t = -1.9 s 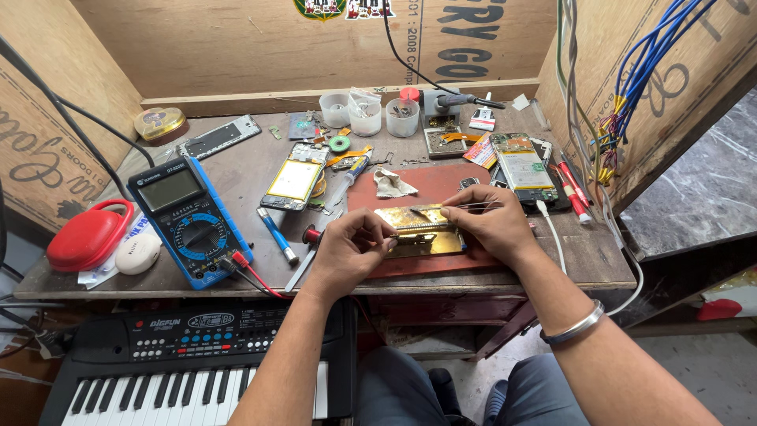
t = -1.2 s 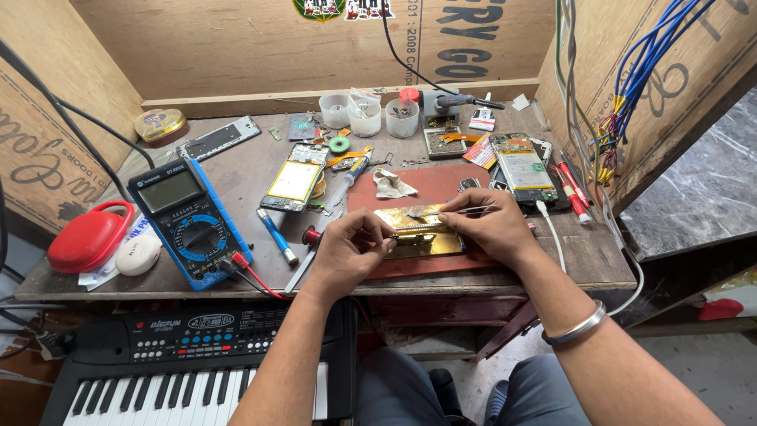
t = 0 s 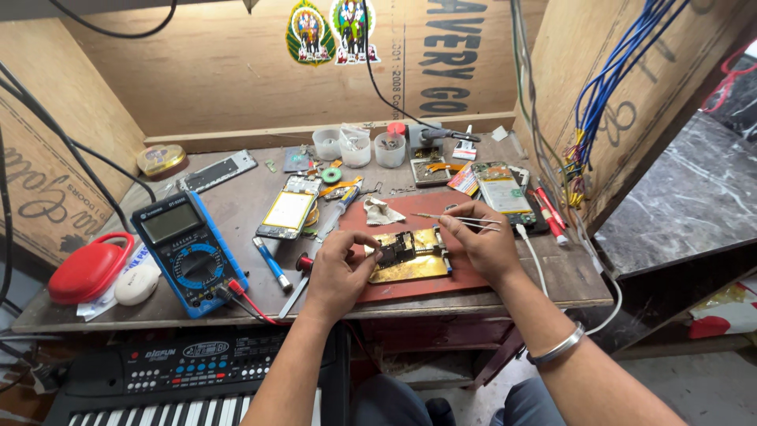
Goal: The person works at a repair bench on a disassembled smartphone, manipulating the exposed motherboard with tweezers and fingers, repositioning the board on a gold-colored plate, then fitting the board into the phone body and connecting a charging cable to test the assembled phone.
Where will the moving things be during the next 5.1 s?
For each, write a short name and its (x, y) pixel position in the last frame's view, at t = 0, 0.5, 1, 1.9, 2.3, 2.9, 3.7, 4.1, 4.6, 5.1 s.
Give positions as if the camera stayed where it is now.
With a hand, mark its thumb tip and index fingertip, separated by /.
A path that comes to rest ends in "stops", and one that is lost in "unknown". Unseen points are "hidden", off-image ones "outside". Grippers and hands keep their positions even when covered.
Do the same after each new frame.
metal tweezers: (461, 220) (466, 236) (469, 231) (486, 226) (504, 242) (506, 245) (494, 239) stops
left hand: (378, 256)/(372, 246) (380, 253)/(371, 235) (379, 254)/(372, 240) (378, 252)/(370, 237) (370, 263)/(358, 242) (380, 252)/(360, 223) (382, 238)/(365, 214) (377, 238)/(361, 213) (380, 233)/(366, 208) (384, 239)/(369, 214)
right hand: (445, 221)/(446, 219) (462, 231)/(444, 227) (447, 234)/(451, 227) (461, 212)/(464, 209) (479, 217)/(472, 203) (490, 212)/(467, 208) (480, 212)/(471, 206) (477, 210)/(466, 206) stops

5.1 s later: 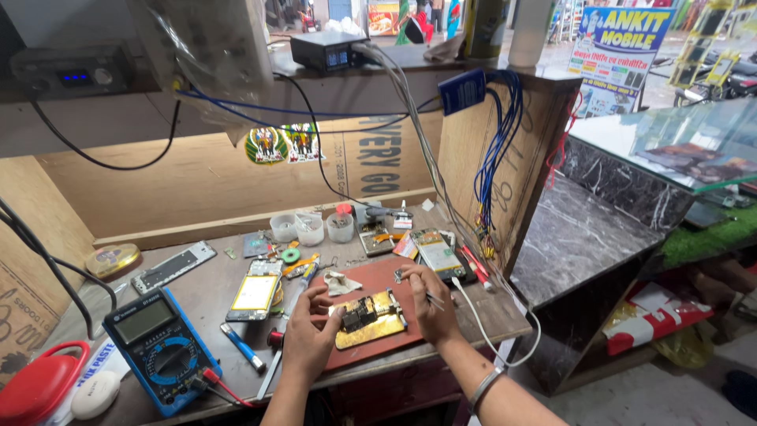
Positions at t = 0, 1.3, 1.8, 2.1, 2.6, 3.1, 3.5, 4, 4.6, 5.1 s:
metal tweezers: (428, 296) (423, 278) (425, 275) (408, 281) (408, 273) (405, 292) (411, 297) (422, 288) (431, 282) (423, 271)
open phone body with yellow-edged battery: (257, 291) (257, 291) (257, 291) (257, 291) (257, 291) (257, 291) (257, 291) (257, 291) (259, 285) (263, 277)
left hand: (342, 311)/(327, 290) (341, 309)/(327, 292) (347, 317)/(331, 296) (348, 320)/(333, 296) (350, 321)/(334, 298) (348, 321)/(336, 299) (342, 316)/(330, 298) (287, 279)/(275, 275) (271, 305)/(250, 273) (286, 301)/(248, 264)
right hand: (415, 276)/(407, 276) (410, 281)/(399, 286) (420, 280)/(402, 287) (433, 278)/(410, 294) (414, 291)/(409, 287) (411, 317)/(411, 314) (409, 318)/(410, 315) (409, 309)/(410, 304) (417, 306)/(415, 302) (416, 309)/(412, 284)

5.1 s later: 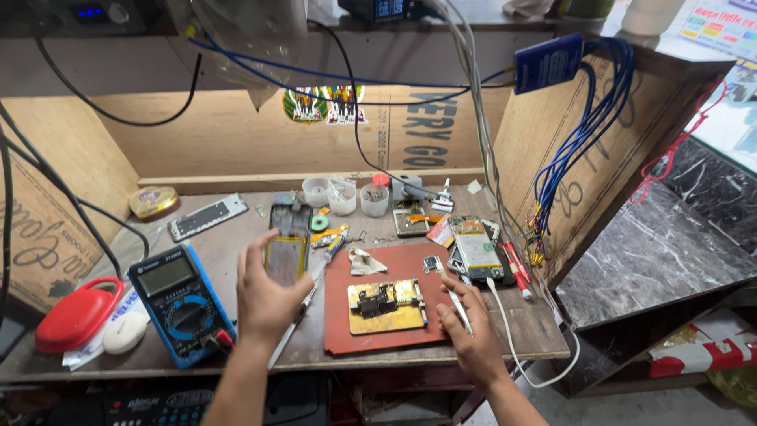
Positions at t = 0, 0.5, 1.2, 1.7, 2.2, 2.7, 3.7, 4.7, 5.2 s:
metal tweezers: (454, 297) (420, 296) (372, 295) (372, 295) (372, 295) hidden hidden hidden hidden
black phone motherboard: (376, 302) (376, 302) (384, 304) (429, 304) (447, 297) (444, 249) (399, 257) stops
open phone body with yellow-edged battery: (286, 248) (332, 294) (335, 295) (340, 301) (368, 281) (380, 285) (388, 291) stops
left hand: (306, 277)/(272, 233) (351, 313)/(318, 268) (357, 324)/(318, 272) (363, 330)/(320, 277) (391, 310)/(350, 253) (380, 298)/(354, 254) (383, 302)/(362, 256) stops
right hand: (442, 309)/(442, 279) (400, 267)/(402, 253) (389, 310)/(383, 280) (440, 315)/(438, 299) (451, 309)/(444, 288) (445, 257)/(457, 230) (414, 253)/(412, 246) (421, 256)/(417, 245) (422, 260)/(417, 249)

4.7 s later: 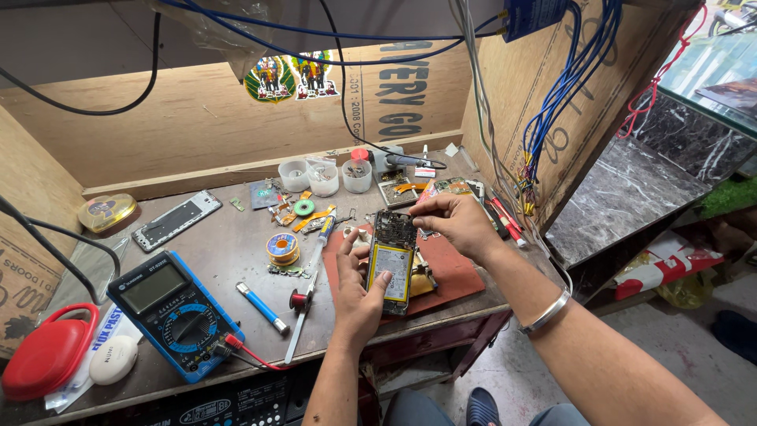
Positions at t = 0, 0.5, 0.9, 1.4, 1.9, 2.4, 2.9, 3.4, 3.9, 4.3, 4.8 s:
right hand: (417, 223)/(411, 212) (418, 226)/(411, 216) (406, 227)/(412, 218) (402, 231)/(412, 222) (410, 224)/(415, 219) (414, 228)/(412, 222) (414, 224)/(413, 218) (416, 226)/(409, 220) stops

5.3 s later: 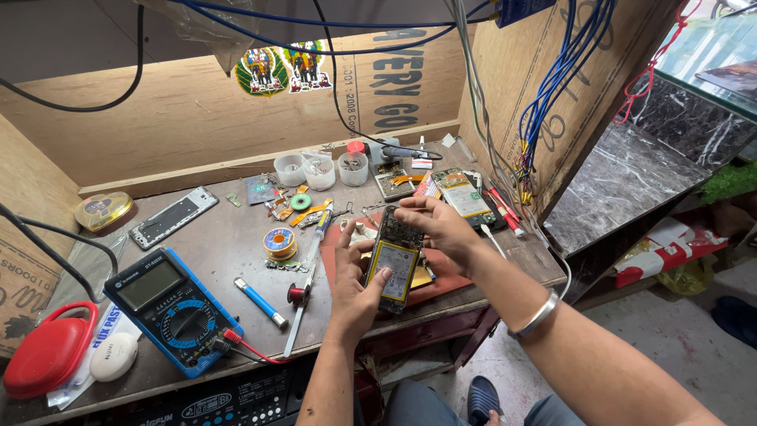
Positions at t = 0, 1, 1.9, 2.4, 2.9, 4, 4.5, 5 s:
black phone motherboard: (402, 226) (393, 245) (385, 249) (387, 244) (386, 246) (382, 241) (382, 242) (375, 238)
open phone body with yellow-edged battery: (394, 260) (392, 283) (386, 285) (394, 281) (394, 283) (392, 278) stops
left hand: (389, 272)/(353, 222) (379, 260)/(381, 236) (377, 264)/(372, 242) (383, 262)/(375, 242) (383, 263)/(375, 243) (380, 260)/(370, 240) (382, 261)/(372, 242) (375, 259)/(363, 238)
right hand: (404, 214)/(398, 206) (379, 245)/(377, 233) (378, 245)/(374, 232) (396, 257)/(389, 224) (395, 258)/(392, 222) (405, 250)/(397, 240) (402, 252)/(398, 238) (403, 243)/(396, 231)

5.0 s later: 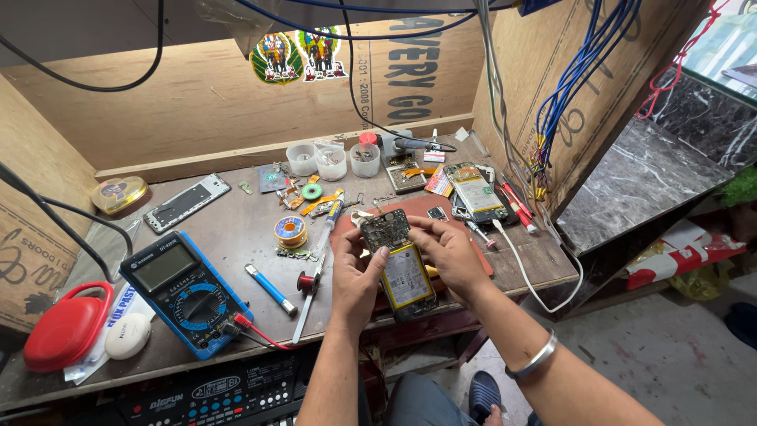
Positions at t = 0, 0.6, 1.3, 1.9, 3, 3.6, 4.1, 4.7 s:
black phone motherboard: (386, 230) (379, 217) (348, 225) (353, 228) (357, 217) (384, 200) (373, 195) (360, 196)
open phone body with yellow-edged battery: (400, 266) (399, 249) (376, 246) (375, 254) (376, 251) (396, 236) (389, 229) (384, 227)
charging cable with blue plug: hidden hidden hidden hidden (599, 359) (671, 352) (446, 283) (421, 270)
left hand: (385, 250)/(374, 229) (387, 263)/(379, 228) (372, 257)/(361, 223) (370, 263)/(360, 229) (357, 253)/(358, 220) (364, 227)/(402, 210) (364, 220)/(396, 200) (402, 239)/(386, 202)
right hand: (414, 235)/(407, 223) (423, 246)/(413, 236) (517, 322)/(507, 334) (542, 277)/(550, 254) (620, 400)/(625, 396) (697, 356)/(691, 345) (452, 297)/(440, 270) (424, 278)/(417, 269)

